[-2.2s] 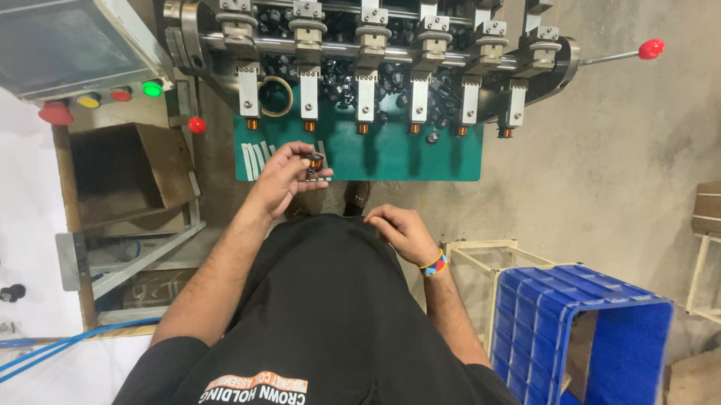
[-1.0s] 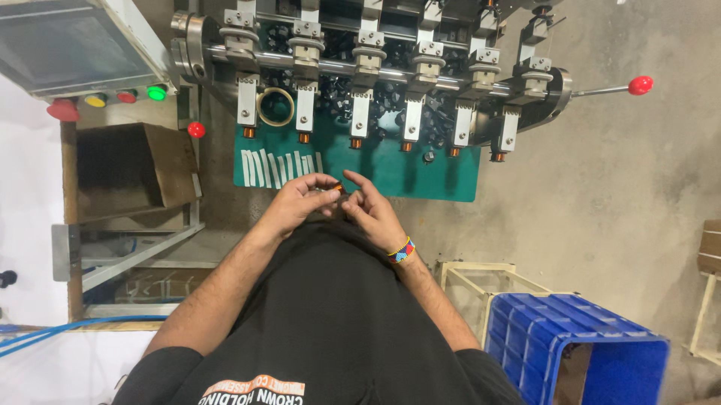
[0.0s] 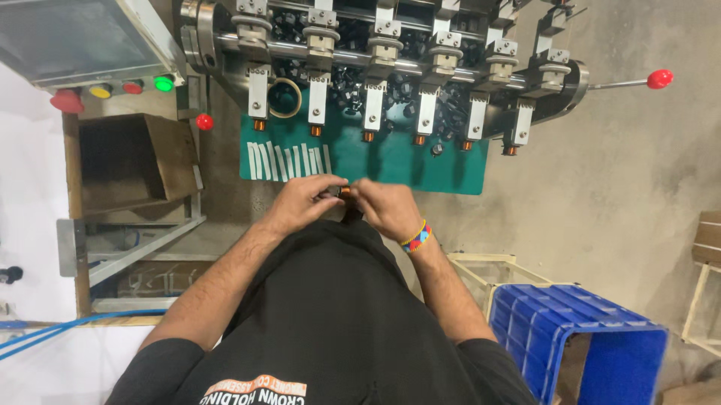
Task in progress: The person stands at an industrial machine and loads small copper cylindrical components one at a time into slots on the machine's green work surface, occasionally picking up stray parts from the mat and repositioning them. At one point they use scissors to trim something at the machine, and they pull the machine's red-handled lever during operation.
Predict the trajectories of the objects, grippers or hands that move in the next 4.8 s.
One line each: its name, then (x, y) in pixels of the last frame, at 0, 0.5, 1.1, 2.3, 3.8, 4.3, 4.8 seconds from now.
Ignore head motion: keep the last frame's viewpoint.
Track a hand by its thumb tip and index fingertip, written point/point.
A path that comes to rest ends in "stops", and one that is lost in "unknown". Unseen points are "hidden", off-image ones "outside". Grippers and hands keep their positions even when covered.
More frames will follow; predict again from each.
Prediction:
copper coil on black bobbin: (342, 192) (335, 175) (291, 190) (332, 180) (458, 176) stops
white tape strip: (327, 159) (327, 159) (323, 164) (337, 188) hidden hidden hidden
left hand: (338, 202)/(343, 180) (334, 186)/(329, 170) (302, 199)/(284, 184) (323, 185)/(331, 176) (408, 192)/(399, 188) (395, 200)/(389, 196) (454, 122)/(452, 123)
right hand: (359, 198)/(359, 196) (322, 206)/(322, 213) (311, 143)/(311, 134) (353, 196)/(352, 192) (450, 160)/(451, 150) (452, 120)/(456, 97) (558, 217)/(550, 188)

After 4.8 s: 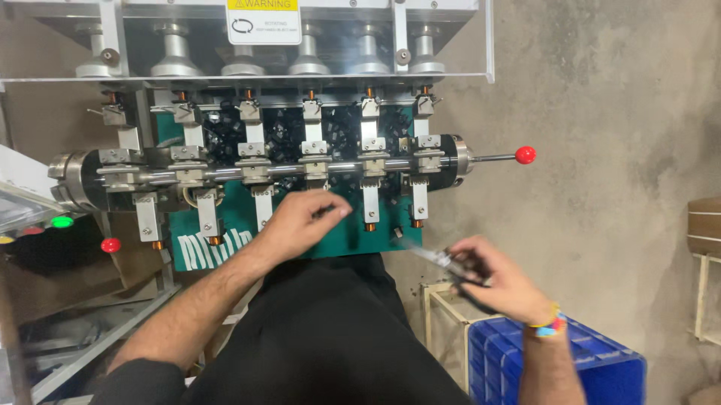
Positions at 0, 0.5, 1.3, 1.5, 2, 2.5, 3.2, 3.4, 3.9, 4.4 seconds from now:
black-handled scissors: (453, 266) (482, 142) (504, 162) (517, 176) (445, 145) (421, 160) (369, 152) (357, 154) (300, 164) (302, 178)
left hand: (341, 213)/(345, 210) (428, 120)/(415, 121) (439, 124)/(435, 120) (429, 138)/(424, 132) (369, 118)/(360, 123) (356, 128)/(349, 131) (328, 129)/(318, 132) (315, 126)/(305, 128) (271, 127)/(263, 131) (251, 131)/(243, 134)
right hand: (463, 288)/(455, 256) (479, 161)/(477, 127) (521, 169)/(505, 154) (538, 185)/(515, 163) (451, 172)/(455, 127) (438, 174)/(430, 143) (373, 178)/(375, 136) (364, 171)/(364, 138) (305, 179)/(301, 134) (316, 197)/(307, 155)

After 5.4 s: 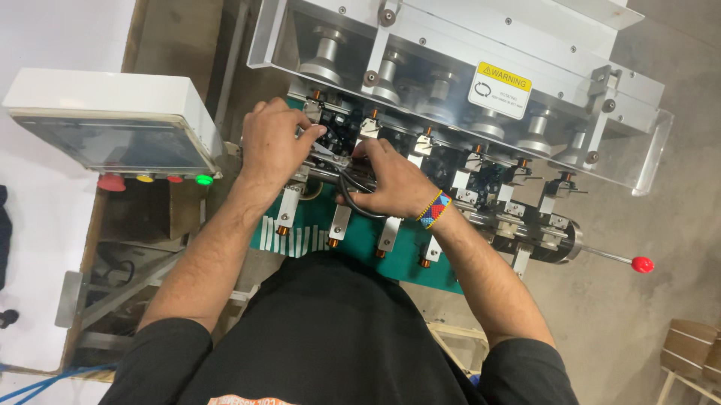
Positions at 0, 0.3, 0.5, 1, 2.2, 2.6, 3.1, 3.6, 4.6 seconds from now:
copper coil on black bobbin: (505, 285) (505, 285) (505, 285) (505, 285) (497, 278) (437, 293) (338, 316) (320, 276) (324, 277)
black-handled scissors: (348, 170) (351, 197) (395, 307) (470, 193) hidden hidden hidden hidden hidden
white tape strip: hidden hidden (325, 243) (325, 243) (325, 243) (325, 243) (325, 243) (325, 243) (329, 286)
left hand: (321, 132)/(306, 128) (305, 125)/(295, 122) (299, 126)/(292, 120) (344, 198)/(338, 196) (446, 306)/(452, 301) (394, 324)/(406, 313) (332, 305)/(339, 268) (320, 274)/(316, 259) (323, 278)/(329, 253)
right hand: (343, 201)/(360, 153) (364, 225)/(367, 190) (403, 320)/(395, 300) (467, 217)/(486, 207) (491, 254)/(474, 256) (405, 294)/(395, 316) (353, 304)/(353, 299) (310, 286)/(305, 300) (328, 272)/(329, 258)

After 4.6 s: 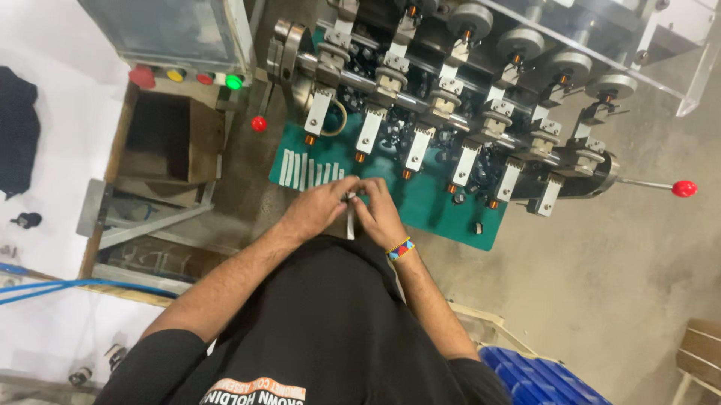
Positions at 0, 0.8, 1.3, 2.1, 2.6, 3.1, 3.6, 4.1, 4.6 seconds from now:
copper coil on black bobbin: (350, 196) (330, 192) (331, 213) (419, 211) (461, 211) stops
roll of masking tape: (330, 117) (330, 117) (330, 117) (330, 117) (331, 121) (380, 225) (422, 251) (435, 261) (435, 260)
white tape strip: (350, 220) (336, 210) hidden hidden hidden hidden hidden hidden hidden
left hand: (346, 207)/(354, 180) (327, 206)/(332, 184) (322, 219)/(336, 211) (382, 220)/(377, 201) (337, 131)/(344, 126) (366, 221)/(375, 215) (415, 246)/(418, 242) (428, 258)/(434, 253) (428, 256)/(430, 252)
right hand: (352, 199)/(353, 186) (340, 221)/(338, 226) (346, 214)/(348, 207) (391, 228)/(398, 220) (414, 232)/(418, 220) (381, 238)/(383, 226) (401, 257)/(406, 255) (415, 265)/(420, 262) (414, 263)/(419, 261)

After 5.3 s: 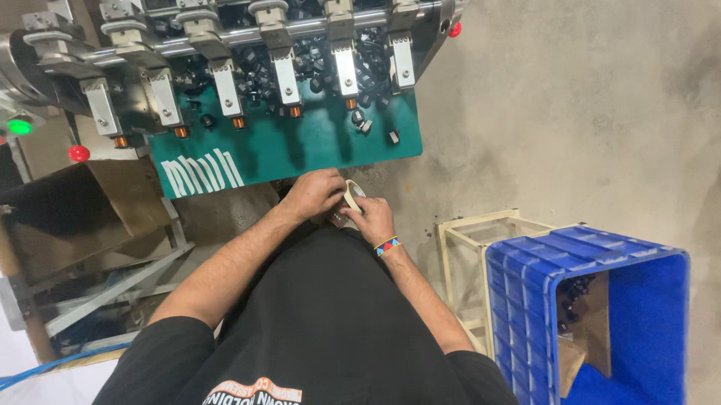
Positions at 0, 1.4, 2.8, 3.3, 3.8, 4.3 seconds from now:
roll of masking tape: (354, 197) (344, 182) (329, 182) (333, 187) (323, 192) (311, 192)
white tape strip: hidden hidden hidden hidden (317, 176) (312, 156)
left hand: (349, 194)/(350, 187) (347, 141)/(338, 115) (338, 147)/(323, 120) (330, 117)/(324, 115) (327, 150)/(319, 142) (321, 186)/(313, 172)
right hand: (339, 208)/(349, 205) (325, 160)/(327, 170) (309, 158)/(316, 173) (318, 159)/(314, 180) (310, 167)/(299, 181) (288, 182)/(291, 180)

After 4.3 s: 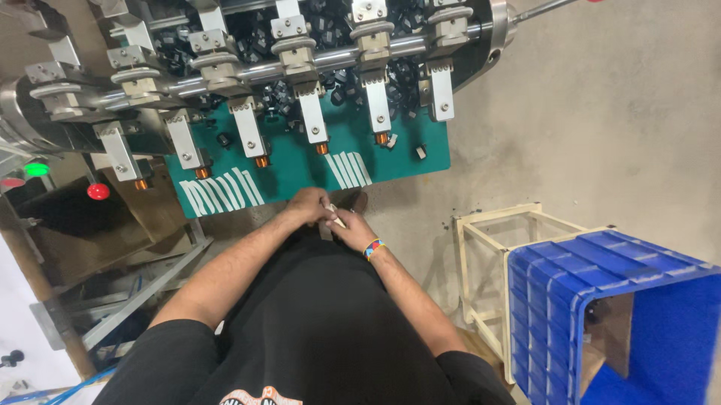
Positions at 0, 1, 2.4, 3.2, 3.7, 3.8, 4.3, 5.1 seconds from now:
roll of masking tape: (336, 218) (329, 220) (311, 214) (300, 222) (304, 209) (296, 217) (298, 213) (293, 221)
left hand: (345, 209)/(336, 193) (342, 215)/(330, 195) (322, 192)/(303, 167) (308, 214)/(299, 202) (303, 177)/(287, 138) (307, 212)/(294, 199) (297, 164)/(276, 134) (297, 181)/(287, 172)
right hand: (311, 208)/(314, 203) (302, 216)/(306, 204) (286, 201)/(292, 203) (273, 213)/(277, 210) (282, 191)/(285, 203) (271, 206)/(278, 208) (282, 196)/(287, 212) (278, 201)/(277, 210)

